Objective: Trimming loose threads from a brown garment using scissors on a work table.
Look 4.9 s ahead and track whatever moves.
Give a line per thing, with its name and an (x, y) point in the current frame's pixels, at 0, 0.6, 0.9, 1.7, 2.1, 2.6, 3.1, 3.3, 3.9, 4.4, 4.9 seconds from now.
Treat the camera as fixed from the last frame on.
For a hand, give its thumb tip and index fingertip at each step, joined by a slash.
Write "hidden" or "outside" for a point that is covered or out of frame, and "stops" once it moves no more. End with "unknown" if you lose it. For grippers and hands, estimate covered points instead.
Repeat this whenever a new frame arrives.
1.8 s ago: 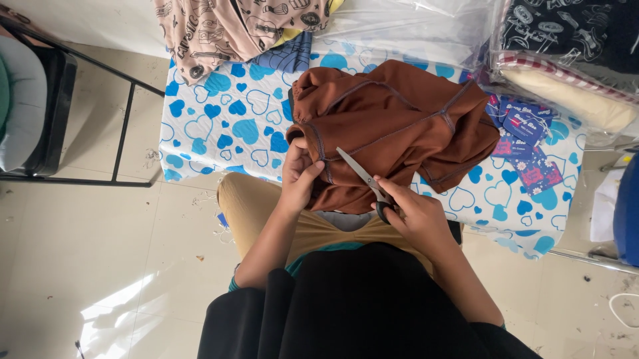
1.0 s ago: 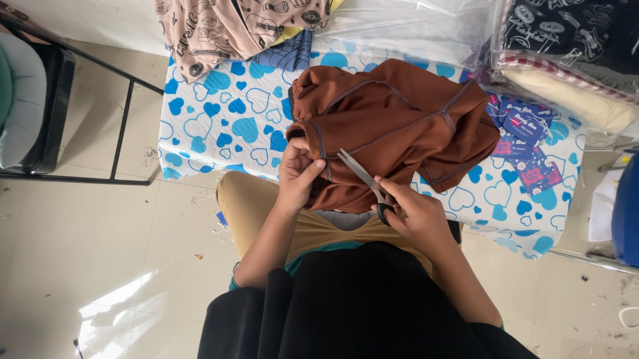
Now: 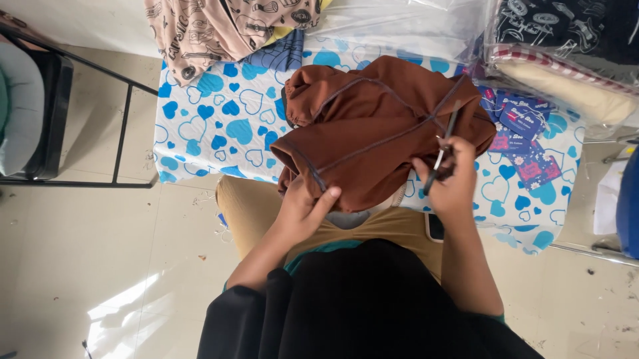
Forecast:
brown garment: (379, 135) (353, 111) (353, 112) (380, 101) (375, 105) stops
black-handled scissors: (440, 155) (528, 110) (437, 154) (546, 43) (386, 134) (376, 148) (366, 165) (355, 173) (364, 175) stops
left hand: (335, 192)/(333, 192) (236, 43)/(216, 14) (386, 182)/(392, 150) (234, 20)/outside (305, 166)/(294, 166) (315, 145)/(319, 137) (315, 171)/(317, 145) (317, 176)/(318, 148) (316, 174)/(315, 146) (320, 169)/(318, 139) (322, 167)/(318, 134)
right hand: (413, 160)/(444, 143) (460, 121)/(483, 101) (416, 159)/(438, 140) (542, 59)/(575, 10) (380, 160)/(391, 120) (385, 174)/(387, 143) (381, 183)/(378, 159) (374, 188)/(367, 165) (379, 193)/(374, 167) stops

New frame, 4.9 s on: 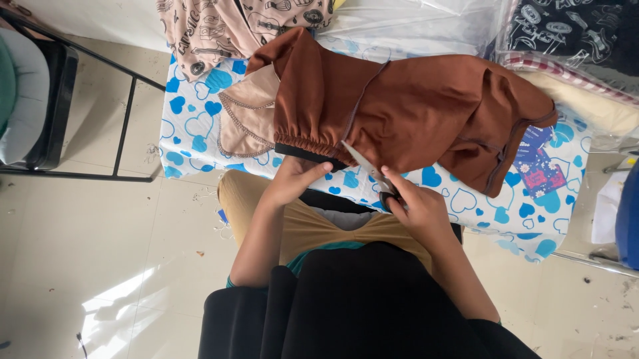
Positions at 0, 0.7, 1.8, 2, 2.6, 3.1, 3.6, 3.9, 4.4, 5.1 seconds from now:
black-handled scissors: (377, 176) (375, 172) (391, 157) (387, 161) (371, 175) (378, 168) (373, 174) (372, 173) (381, 161) (374, 178)
left hand: (331, 168)/(328, 135) (337, 168)/(337, 147) (341, 156)/(333, 132) (342, 154)/(331, 131) (330, 157)/(324, 132) (329, 154)/(318, 129) (337, 159)/(324, 132) (319, 153)/(310, 133) (336, 167)/(332, 138) (331, 160)/(328, 135)
right hand: (390, 197)/(387, 170) (387, 192)/(381, 166) (397, 181)/(398, 154) (392, 186)/(394, 160) (385, 194)/(379, 170) (386, 191)/(385, 167) (381, 195)/(379, 170) (382, 195)/(378, 169) (390, 181)/(389, 158) (389, 199)/(381, 173)

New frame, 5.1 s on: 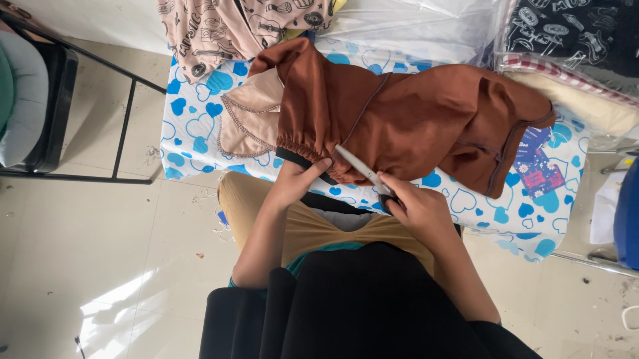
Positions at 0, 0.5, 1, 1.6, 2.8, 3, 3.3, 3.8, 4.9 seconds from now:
black-handled scissors: (374, 178) (377, 169) (380, 164) (394, 147) (407, 143) (396, 138) (404, 131) (392, 131) (406, 115)
left hand: (332, 161)/(328, 136) (329, 169)/(329, 145) (324, 175)/(330, 164) (328, 173)/(334, 168) (326, 173)/(333, 164) (327, 174)/(333, 164) (327, 173)/(334, 164) (327, 174)/(334, 167) (329, 175)/(335, 170)
right hand: (389, 200)/(381, 174) (388, 191)/(384, 165) (393, 190)/(389, 164) (404, 174)/(405, 145) (413, 174)/(415, 142) (403, 167)/(404, 134) (412, 165)/(413, 131) (403, 161)/(401, 131) (409, 141)/(413, 115)

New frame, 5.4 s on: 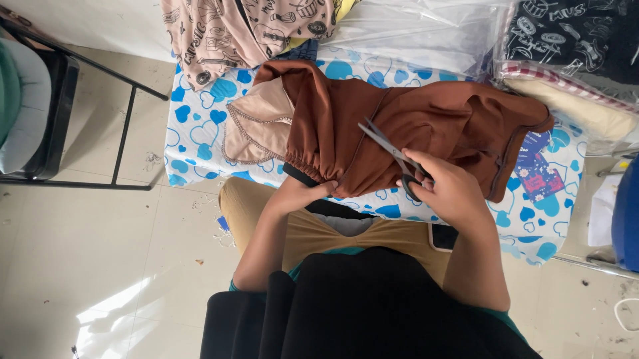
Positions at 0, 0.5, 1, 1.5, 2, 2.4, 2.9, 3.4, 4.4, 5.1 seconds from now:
brown garment: (389, 133) (389, 132) (387, 131) (388, 130) (388, 128) (386, 128) (388, 129) (388, 131) (391, 129) (377, 118)
black-handled scissors: (400, 158) (410, 151) (399, 168) (395, 182) (392, 186) (387, 185) (397, 187) (505, 146) (440, 99) (490, 113)
left hand: (335, 182)/(342, 167) (344, 179)/(344, 158) (340, 186)/(342, 171) (333, 179)/(337, 163) (321, 178)/(327, 161) (319, 169)/(317, 143) (320, 165)/(318, 138) (322, 237)/(307, 243) (345, 83)/(355, 56) (353, 168)/(338, 159)
right hand: (414, 187)/(408, 153) (418, 186)/(421, 152) (412, 194)/(406, 164) (411, 208)/(399, 177) (410, 216)/(398, 181) (407, 210)/(393, 178) (409, 214)/(400, 181) (466, 167)/(493, 142) (443, 120)/(451, 90) (476, 145)/(501, 113)

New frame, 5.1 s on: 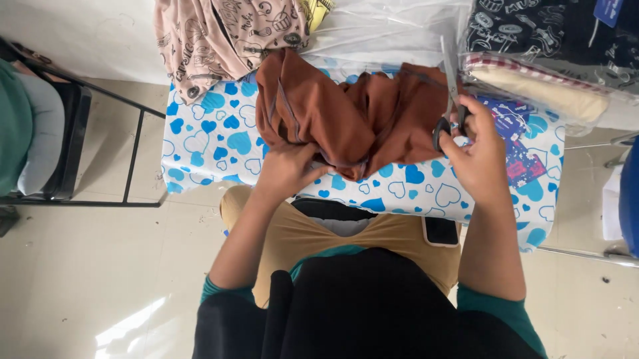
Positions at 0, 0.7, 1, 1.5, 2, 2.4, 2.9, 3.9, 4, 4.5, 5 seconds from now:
black-handled scissors: (451, 102) (407, 122) stops
smartphone in pale case: (440, 230) (440, 230) (440, 230) (431, 222) (416, 218) (416, 217) hidden hidden hidden hidden hidden
left hand: (331, 164)/(317, 157) (337, 156)/(332, 153) (335, 158)/(329, 155) (335, 156)/(328, 154) (335, 156)/(328, 154) (345, 162)/(333, 152) (375, 245)/(373, 243) (347, 226)/(345, 220) (350, 223)/(347, 217) (352, 221)/(351, 212) (354, 235)/(354, 223)
right hand: (445, 134)/(463, 101) (416, 159)/(428, 137) (421, 236)/(414, 222) (411, 212)/(437, 200) (396, 196)/(419, 190) (389, 198)/(411, 197) (382, 212)/(394, 185) (337, 224)/(329, 205) (342, 223)/(335, 204) (394, 231)/(387, 215) (428, 260)/(422, 248)

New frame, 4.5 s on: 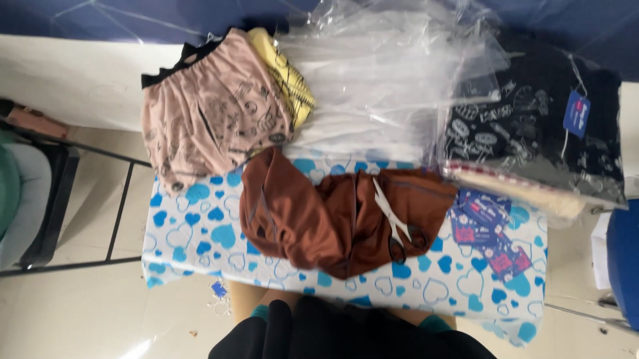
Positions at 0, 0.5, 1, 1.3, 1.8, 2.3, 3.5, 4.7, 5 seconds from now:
brown garment: (339, 215) (339, 215) (339, 215) (339, 215) (339, 215) (341, 164) stops
black-handled scissors: (393, 220) (393, 220) (393, 220) (393, 220) (393, 220) (384, 167) (424, 177) (418, 173) (413, 175)
left hand: (337, 254)/(336, 244) (339, 267)/(340, 255) (342, 271)/(342, 255) (350, 271)/(353, 255) (384, 183)/(385, 177) (374, 124)/(378, 120) (379, 132)/(366, 132) (384, 144)/(389, 134) (384, 138)/(384, 140)
right hand: (378, 263)/(371, 246) (413, 291)/(407, 279) (395, 270)/(390, 265) (412, 276)/(406, 275) (416, 221)/(410, 205) (393, 189)/(398, 170) (421, 197)/(433, 181) (411, 197)/(428, 175) (409, 196)/(424, 174)

